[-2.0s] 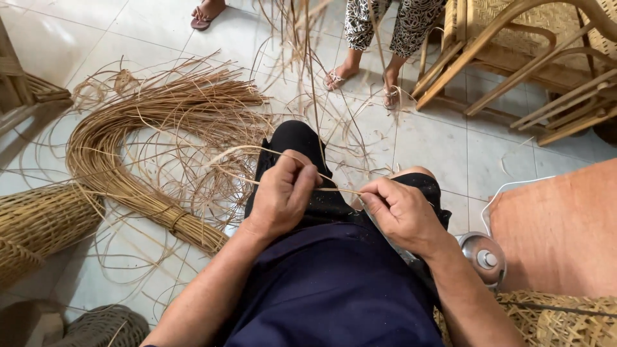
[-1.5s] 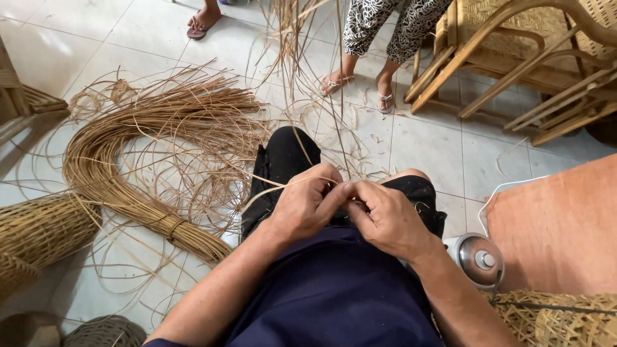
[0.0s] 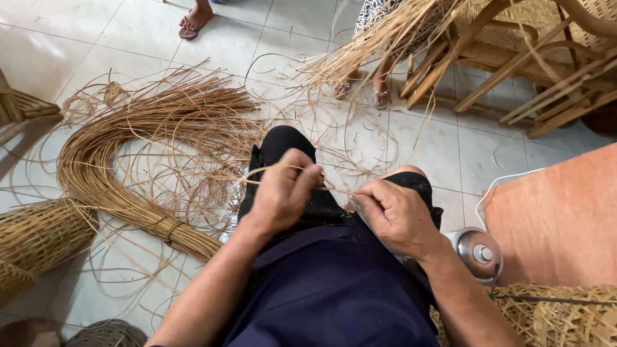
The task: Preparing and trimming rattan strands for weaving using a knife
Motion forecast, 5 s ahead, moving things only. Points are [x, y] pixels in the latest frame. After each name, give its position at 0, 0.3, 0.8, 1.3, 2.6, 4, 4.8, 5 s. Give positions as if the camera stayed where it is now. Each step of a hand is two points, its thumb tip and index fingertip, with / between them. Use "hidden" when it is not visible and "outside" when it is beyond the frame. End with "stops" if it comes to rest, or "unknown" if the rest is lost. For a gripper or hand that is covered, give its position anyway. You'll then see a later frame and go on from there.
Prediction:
thin rattan strand: [289, 168] [295, 170] [299, 174] [298, 173] [287, 181] [280, 184] [361, 211] [361, 209]
left hand: [325, 182]/[320, 186] [324, 182]/[318, 186] [347, 189]/[340, 194] [329, 181]/[320, 184] [320, 182]/[314, 190] [249, 160]/[254, 182] [352, 213]/[351, 214] [355, 212]/[352, 213]
right hand: [356, 198]/[359, 206] [362, 203]/[364, 208] [352, 203]/[352, 205] [370, 216]/[366, 205] [359, 211]/[355, 201] [399, 210]/[395, 214] [376, 223]/[382, 218] [378, 207]/[373, 220]

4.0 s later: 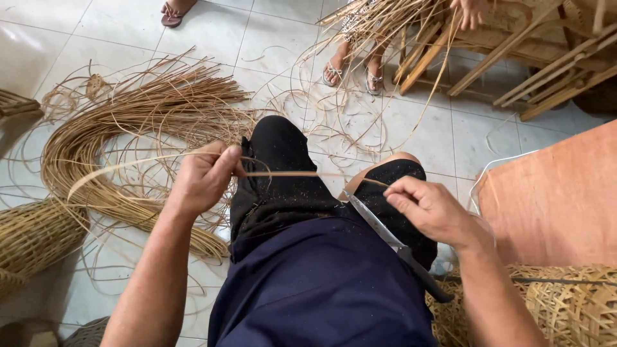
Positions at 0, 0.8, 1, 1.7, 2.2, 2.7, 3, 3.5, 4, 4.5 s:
thin rattan strand: [270, 174] [353, 199] [353, 197] [304, 186] [305, 181] [306, 178] [312, 192] [301, 193] [295, 194] [340, 196]
black-handled knife: [397, 246] [397, 246] [397, 246] [397, 246] [397, 246] [446, 222] [438, 186] [429, 172] stops
left hand: [236, 151]/[243, 173] [344, 201]/[344, 202] [347, 200]/[344, 201] [281, 196]/[282, 196] [347, 170]/[346, 168] [375, 166]/[371, 171] [393, 174]/[387, 180] [391, 174]/[386, 180] [377, 186]/[374, 189] [329, 199]/[325, 202]
right hand: [392, 196]/[388, 201] [369, 210]/[375, 206] [370, 195]/[366, 208] [414, 190]/[410, 184] [411, 247]/[413, 221] [455, 278]/[444, 250] [432, 215]/[427, 200] [423, 198]/[418, 183] [425, 200]/[419, 185] [429, 197]/[425, 183]

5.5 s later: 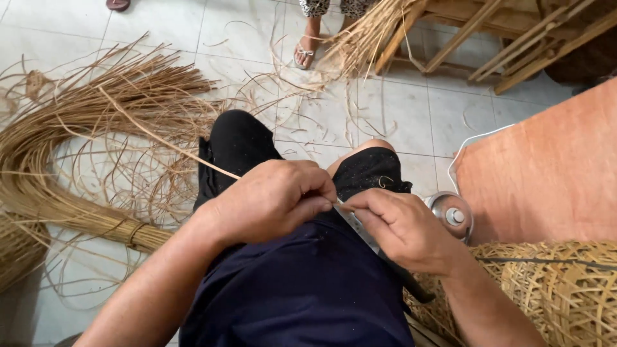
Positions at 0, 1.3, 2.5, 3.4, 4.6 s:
thin rattan strand: [236, 177] [269, 171] [326, 183] [318, 174] [281, 149]
black-handled knife: [374, 246] [374, 246] [373, 238] [347, 215] [366, 240]
left hand: [322, 209]/[321, 202] [335, 225]/[336, 210] [321, 190]/[327, 188] [314, 181]/[318, 176] [274, 157]/[276, 156]
right hand: [359, 216]/[347, 212] [353, 224]/[344, 221] [384, 263]/[379, 236] [369, 255]/[354, 221] [383, 268]/[378, 243]

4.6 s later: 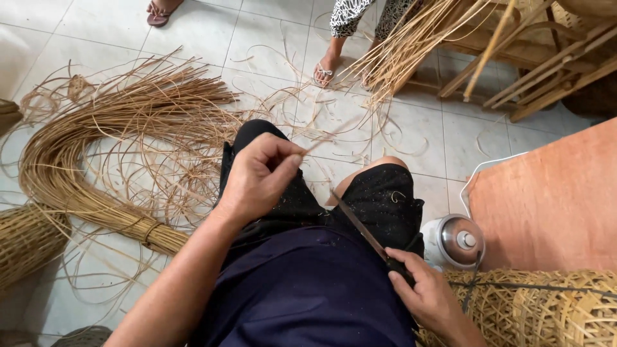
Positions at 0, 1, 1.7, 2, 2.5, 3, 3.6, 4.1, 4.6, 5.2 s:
thin rattan strand: [304, 154] [253, 205] [312, 147] [307, 144] [305, 127] [304, 131] [306, 138] [241, 238] [256, 233] [261, 231]
black-handled knife: [378, 248] [342, 213] stops
left hand: [296, 161]/[299, 160] [349, 229]/[351, 223] [332, 237]/[339, 229] [328, 241]/[336, 234] [324, 240]/[334, 237] [327, 244]/[335, 237] [333, 244]/[336, 244] [346, 246]/[347, 248] [343, 241]/[347, 235] [347, 241]/[341, 238]
right hand: [394, 277]/[388, 253] [367, 230]/[362, 242] [353, 240]/[348, 237] [352, 246]/[347, 242] [355, 249]/[346, 245] [353, 250]/[346, 247] [353, 246]/[344, 254] [370, 237]/[365, 234] [359, 233]/[362, 232] [353, 221]/[361, 239]

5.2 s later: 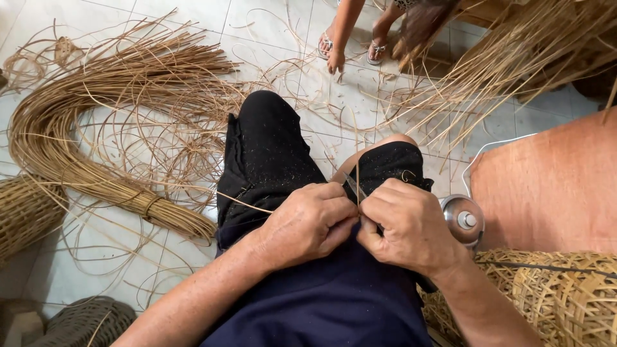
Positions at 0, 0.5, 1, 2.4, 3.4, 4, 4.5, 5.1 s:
thin rattan strand: [268, 211] [269, 213] [267, 215] [338, 198] [266, 159] [274, 164] [267, 176] [269, 167]
left hand: [357, 224]/[350, 221] [358, 225]/[348, 223] [356, 225]/[352, 222] [331, 215]/[327, 211] [342, 181]/[344, 180] [369, 185]/[357, 188] [349, 173]/[343, 179] [359, 176]/[345, 161]
right hand: [363, 205]/[371, 224] [362, 207]/[375, 227] [365, 214]/[365, 219] [436, 158]/[446, 176] [378, 183]/[358, 188] [370, 189]/[348, 194] [371, 191]/[350, 189] [361, 186]/[349, 180]

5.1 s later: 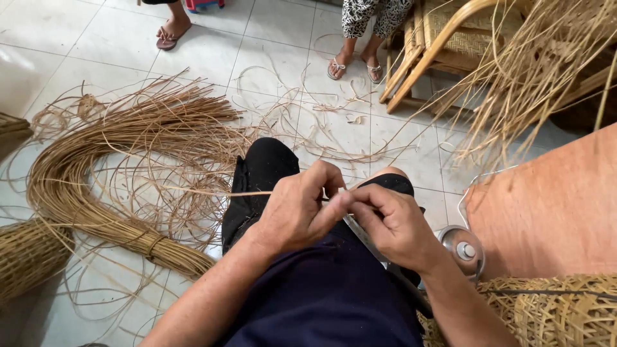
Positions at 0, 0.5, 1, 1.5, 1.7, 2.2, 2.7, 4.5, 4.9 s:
thin rattan strand: [268, 193] [321, 194] [261, 198] [312, 182] [298, 176] [265, 193] [256, 212] [329, 182] [264, 192]
left hand: [349, 198]/[336, 185] [325, 174]/[325, 179] [344, 191]/[331, 176] [333, 183]/[329, 184] [329, 183]/[324, 182] [342, 196]/[331, 191] [320, 171]/[323, 188] [328, 183]/[322, 189] [337, 185]/[334, 188]
right hand: [352, 208]/[342, 203] [358, 200]/[354, 198] [345, 197]/[338, 194] [341, 193]/[338, 197] [339, 194]/[336, 197] [338, 195]/[341, 204] [335, 199]/[332, 205] [444, 300]/[449, 306] [343, 201]/[340, 185]

